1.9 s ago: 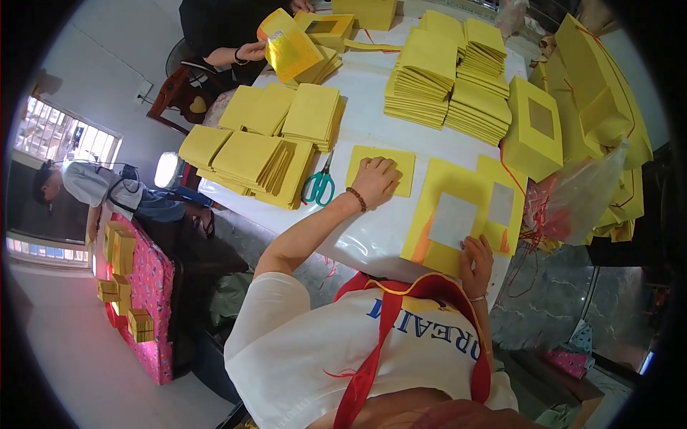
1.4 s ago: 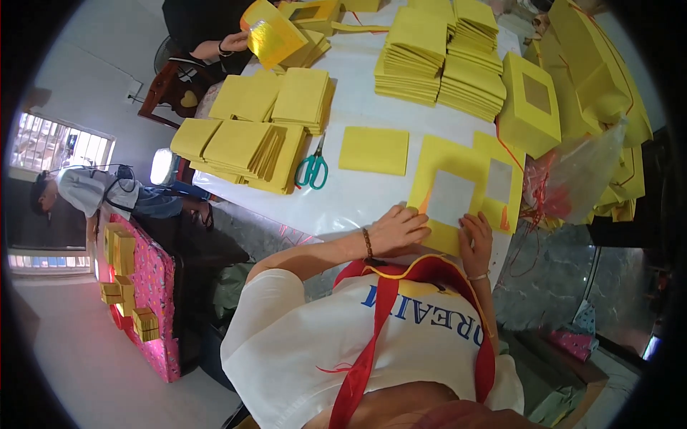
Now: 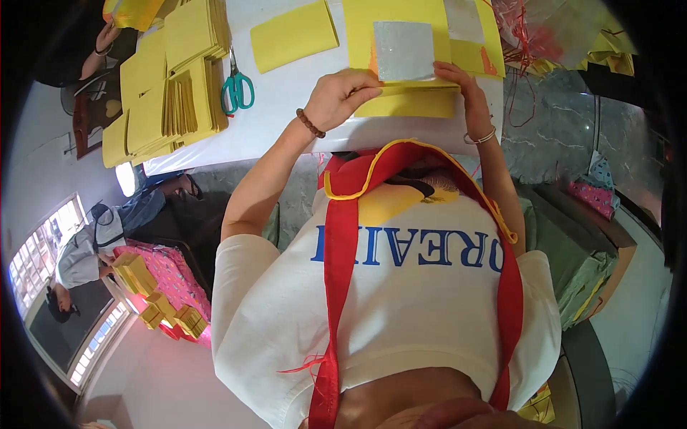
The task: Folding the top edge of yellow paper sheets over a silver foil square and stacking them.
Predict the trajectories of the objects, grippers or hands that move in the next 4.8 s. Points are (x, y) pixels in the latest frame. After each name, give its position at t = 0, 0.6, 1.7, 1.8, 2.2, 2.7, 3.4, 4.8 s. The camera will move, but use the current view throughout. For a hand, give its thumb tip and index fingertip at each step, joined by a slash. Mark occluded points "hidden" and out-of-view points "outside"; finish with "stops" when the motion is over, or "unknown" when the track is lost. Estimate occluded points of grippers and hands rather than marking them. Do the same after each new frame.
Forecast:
yellow paper sheet with silver foil: (399, 45) (400, 44) (400, 45) (401, 46) (402, 41) (404, 72) (401, 58) (401, 60)
left hand: (378, 95)/(377, 90) (373, 85)/(372, 84) (373, 79)/(373, 80) (374, 81)/(373, 79) (358, 88)/(375, 69) (358, 84)/(358, 80) (364, 52)/(361, 57) (413, 84)/(416, 49)
right hand: (462, 81)/(439, 68) (459, 89)/(438, 66) (445, 94)/(442, 66) (437, 90)/(438, 67) (443, 88)/(440, 72) (442, 98)/(440, 91) (440, 74)/(440, 61) (415, 118)/(421, 86)

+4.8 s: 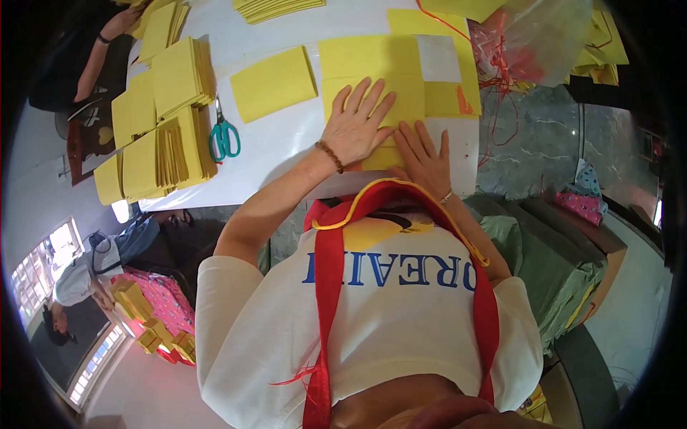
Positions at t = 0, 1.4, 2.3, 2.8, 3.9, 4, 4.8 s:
yellow paper sheet with silver foil: (375, 109) (278, 77) (274, 77) stops
yellow paper sheet with silver foil: hidden (375, 100) (375, 100) (375, 103) (373, 98) (373, 98) (380, 127)
left hand: (387, 131)/(390, 96) (283, 100)/(285, 76) (293, 92)/(285, 72) (350, 162)/(354, 147) (342, 137)/(343, 139) (341, 136)/(343, 138) (327, 155)/(350, 139)
right hand: (389, 164)/(395, 133) (427, 136)/(422, 126) (409, 137)/(407, 126) (412, 128)/(407, 122) (431, 112)/(407, 113) (429, 114)/(408, 113) (419, 152)/(410, 139)

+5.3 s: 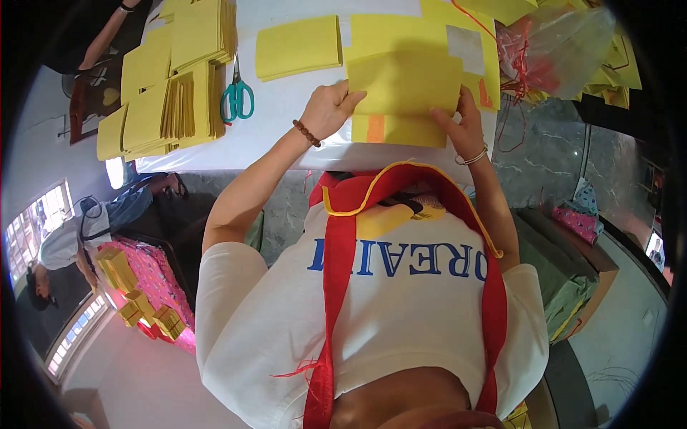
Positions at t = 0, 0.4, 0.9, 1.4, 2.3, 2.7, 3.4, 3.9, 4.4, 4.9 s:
yellow paper sheet with silver foil: (405, 86) (397, 80) (397, 80) (398, 82) (397, 75) (298, 35) (300, 46) stops
left hand: (362, 96)/(353, 102) (361, 84)/(358, 81) (361, 82)/(354, 73) (412, 93)/(412, 61) (399, 94)/(411, 73) (299, 55)/(308, 28) (303, 72)/(309, 42) (312, 70)/(307, 36) (369, 136)/(374, 118) (367, 111)/(367, 111)
right hand: (433, 109)/(444, 83) (434, 90)/(440, 73) (432, 88)/(437, 75) (433, 87)/(437, 74) (449, 112)/(464, 82) (446, 124)/(459, 98) (448, 123)/(452, 104) (444, 117)/(447, 99) (441, 116)/(439, 101) (455, 111)/(443, 101)

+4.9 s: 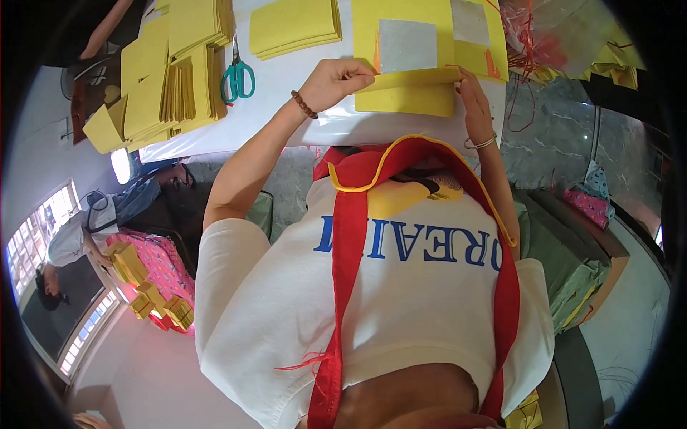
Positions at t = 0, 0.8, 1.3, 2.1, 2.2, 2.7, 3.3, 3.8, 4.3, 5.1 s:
yellow paper sheet with silver foil: (405, 43) (404, 42) (404, 42) (405, 59) (404, 57) (402, 59) (401, 61) (402, 61) (400, 56) (292, 18)
left hand: (370, 82)/(370, 82) (372, 77)/(372, 77) (360, 90)/(376, 54) (362, 73)/(361, 64) (363, 69)/(360, 53) (364, 69)/(340, 31) (413, 86)/(414, 52) (409, 95)/(415, 59) (408, 81)/(419, 57) (290, 36)/(302, 11)
right hand: (462, 80)/(448, 71) (448, 86)/(446, 71) (445, 85)/(447, 73) (439, 80)/(441, 69) (440, 71)/(445, 57) (435, 74)/(441, 53) (434, 76)/(440, 54) (416, 115)/(423, 81) (439, 69)/(446, 47) (465, 82)/(464, 70)

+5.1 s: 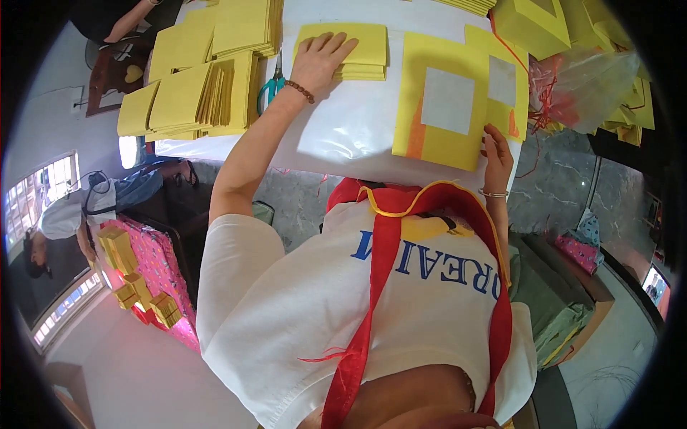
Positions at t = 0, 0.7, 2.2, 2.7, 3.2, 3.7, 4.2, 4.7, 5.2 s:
left hand: (335, 63)/(352, 42) (357, 78)/(358, 50) (403, 107)/(386, 85) (411, 155)/(420, 137) (412, 134)/(409, 128) (408, 129)/(405, 127) (392, 131)/(416, 107) (401, 132)/(401, 125) (401, 103)/(390, 109)
right hand: (488, 137)/(488, 125) (494, 147)/(481, 136) (480, 138)/(486, 122) (468, 145)/(465, 138) (491, 137)/(467, 132) (488, 136)/(469, 126) (470, 140)/(470, 124) (467, 156)/(468, 141) (466, 133)/(472, 116)

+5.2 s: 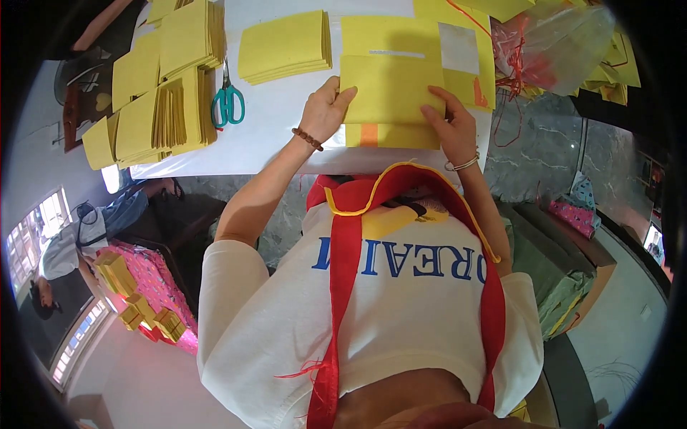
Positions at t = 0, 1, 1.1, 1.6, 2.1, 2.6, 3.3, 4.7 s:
yellow paper sheet with silver foil: (392, 90) (392, 89) (391, 89) (391, 88) (331, 25) (286, 38) (287, 41) (284, 54)
left hand: (351, 89)/(343, 97) (402, 109)/(408, 82) (402, 111)/(407, 83) (396, 125)/(405, 93) (319, 47)/(333, 19) (280, 56)/(292, 34) (293, 72)/(294, 36) (359, 107)/(360, 104)
right hand: (424, 110)/(430, 91) (423, 102)/(430, 86) (423, 106)/(430, 88) (413, 135)/(414, 109) (468, 123)/(465, 111) (459, 130)/(457, 120) (457, 118)/(457, 106) (429, 116)/(429, 98)

